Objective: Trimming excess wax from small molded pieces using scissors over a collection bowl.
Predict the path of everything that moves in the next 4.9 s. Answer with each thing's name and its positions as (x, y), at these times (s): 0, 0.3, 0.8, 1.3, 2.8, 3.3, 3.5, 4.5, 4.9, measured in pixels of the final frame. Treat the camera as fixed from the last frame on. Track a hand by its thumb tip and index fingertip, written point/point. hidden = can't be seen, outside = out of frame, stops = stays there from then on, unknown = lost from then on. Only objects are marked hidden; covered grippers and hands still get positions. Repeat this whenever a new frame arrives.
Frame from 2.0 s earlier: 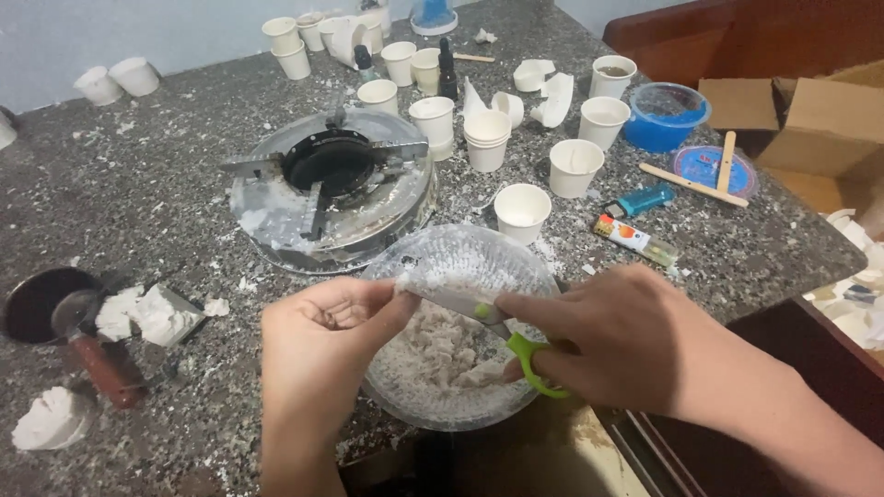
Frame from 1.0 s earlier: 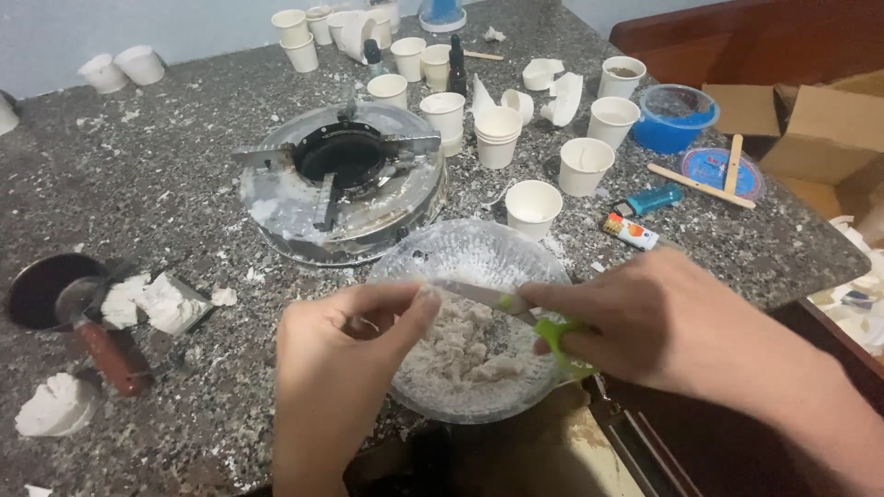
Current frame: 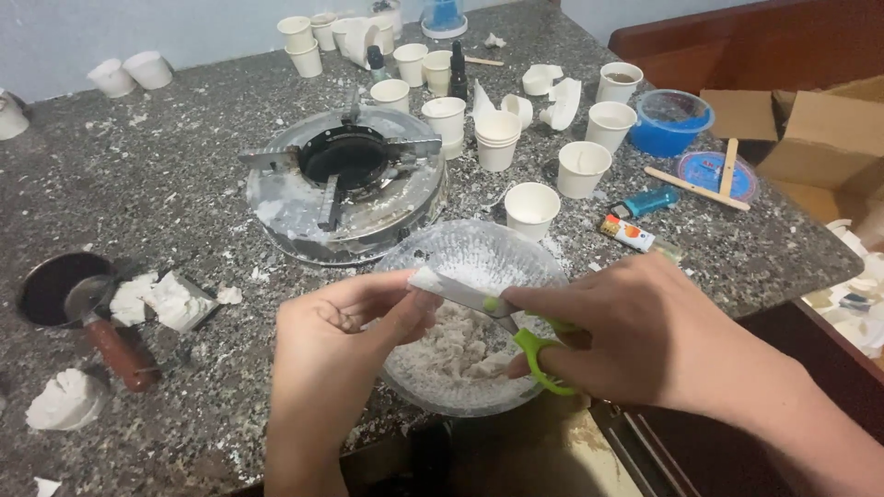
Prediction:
green-handled scissors: (506, 318) (514, 322) (518, 317) (474, 293) (545, 263) (483, 292) (483, 300) (467, 301) (466, 305)
small white wax piece: (423, 279) (437, 287) (460, 270) (432, 244) (421, 274) (405, 255) (406, 264) (394, 268) (390, 279)
left hand: (434, 292)/(438, 277) (442, 305)/(445, 290) (462, 281)/(479, 282) (432, 250)/(445, 254) (428, 293)/(446, 287) (406, 270)/(420, 257) (415, 280)/(428, 267) (398, 292)/(398, 268) (396, 294)/(401, 278)
right hand: (539, 336)/(501, 309) (541, 356)/(513, 303) (533, 340)/(523, 295) (482, 324)/(498, 330) (575, 281)/(534, 251) (508, 321)/(484, 280) (514, 330)/(483, 286) (505, 320)/(469, 290) (502, 317)/(473, 283)

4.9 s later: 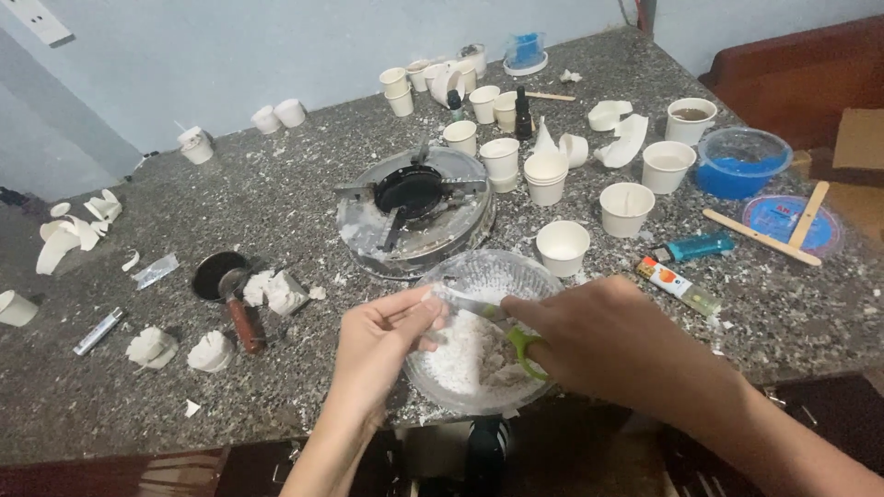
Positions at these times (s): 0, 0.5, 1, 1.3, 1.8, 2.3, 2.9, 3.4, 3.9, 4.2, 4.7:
green-handled scissors: (503, 323) (521, 319) (511, 322) (520, 314) (516, 318) (512, 330) (514, 326) (521, 322) (512, 327) (514, 329) (502, 332)
left hand: (438, 305)/(447, 291) (442, 310)/(446, 277) (442, 311)/(445, 284) (443, 317)/(447, 291) (438, 315)/(444, 291) (447, 317)/(447, 288) (438, 315)/(439, 295) (431, 310)/(432, 288) (437, 321)/(437, 296) (438, 322)/(437, 298) (434, 304)/(425, 287)
right hand: (535, 339)/(513, 304) (537, 352)/(528, 331) (534, 348)/(506, 306) (549, 339)/(524, 316) (537, 334)/(518, 313) (535, 353)/(513, 318) (542, 356)/(514, 319) (550, 348)/(528, 315) (535, 355)/(511, 310) (542, 355)/(523, 317) (498, 381)/(491, 333)

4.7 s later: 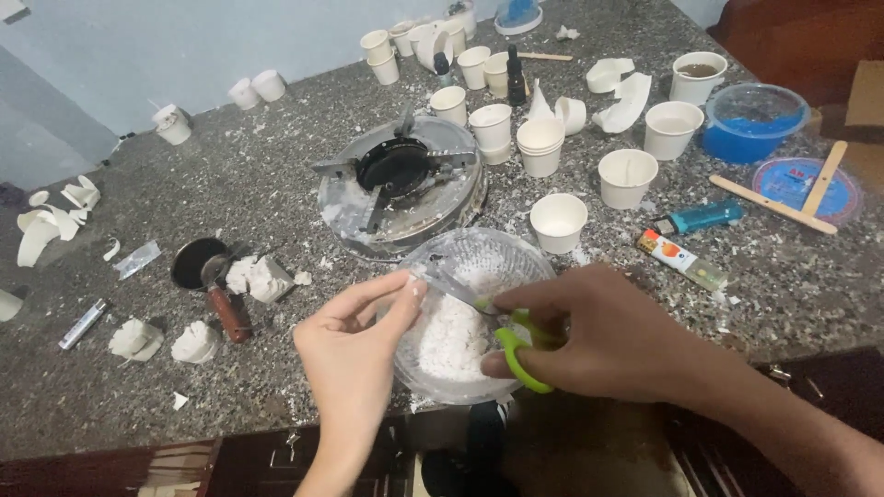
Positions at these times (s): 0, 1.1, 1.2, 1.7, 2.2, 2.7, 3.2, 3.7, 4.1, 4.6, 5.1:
small white wax piece: (417, 277) (423, 289) (422, 290) (435, 295) (422, 286) stops
left hand: (420, 288)/(411, 271) (425, 307)/(416, 292) (426, 307)/(415, 297) (444, 310)/(429, 295) (429, 302)/(416, 288) (430, 306)/(421, 294) stops
right hand: (489, 368)/(482, 316) (508, 366)/(502, 317) (523, 362)/(503, 320) (529, 335)/(509, 313) (514, 356)/(509, 315) (496, 369)/(500, 326) (539, 344)/(501, 310) (527, 351)/(511, 308) (520, 361)/(502, 328) (536, 338)/(503, 312) (517, 362)/(501, 324)

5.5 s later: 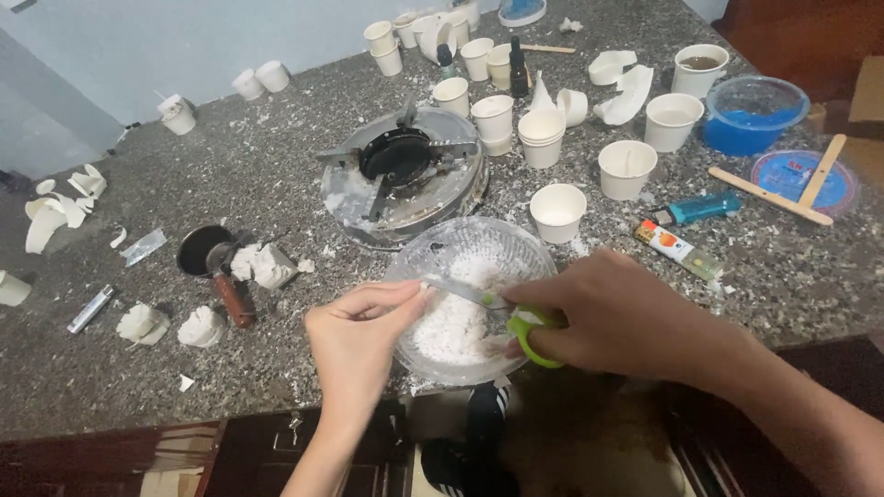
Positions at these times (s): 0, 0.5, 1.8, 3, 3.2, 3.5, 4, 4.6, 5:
green-handled scissors: (500, 308) (495, 308) (494, 306) (504, 305) (509, 301) (514, 294) (495, 303) (493, 303) (504, 305)
left hand: (435, 298)/(422, 286) (427, 292)/(412, 275) (428, 292)/(418, 268) (432, 302)/(428, 285) (426, 305)/(423, 288) (414, 295)/(414, 279) (431, 300)/(440, 289) (422, 295)/(421, 269) (426, 295)/(428, 275)
right hand: (537, 331)/(501, 308) (512, 345)/(501, 314) (525, 333)/(499, 300) (541, 320)/(508, 284) (547, 314)/(513, 278) (539, 310)/(552, 319) (525, 329)/(492, 290) (520, 332)/(498, 284) (529, 333)/(505, 287)

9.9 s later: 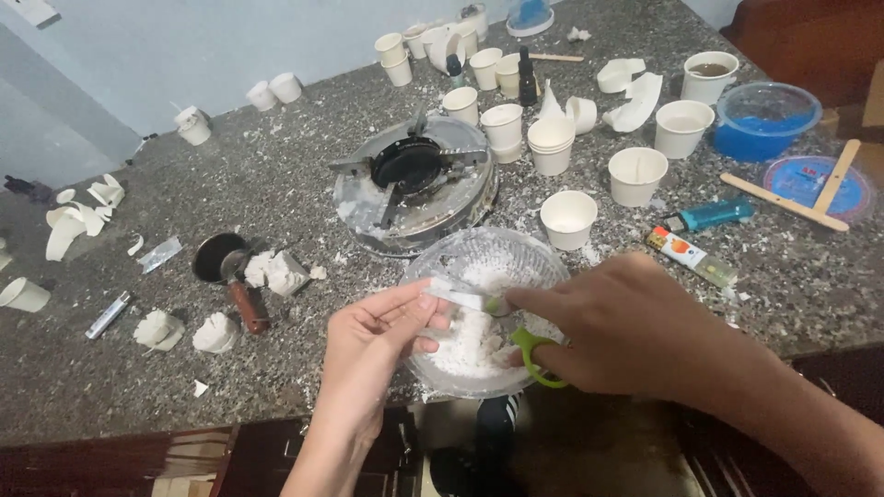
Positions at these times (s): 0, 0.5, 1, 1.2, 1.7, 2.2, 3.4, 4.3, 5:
right hand: (531, 346)/(507, 295) (538, 346)/(505, 295) (540, 338)/(510, 291) (548, 332)/(525, 295) (547, 349)/(519, 305) (545, 342)/(523, 298) (545, 337)/(518, 308) (541, 341)/(523, 301) (546, 343)/(521, 294)

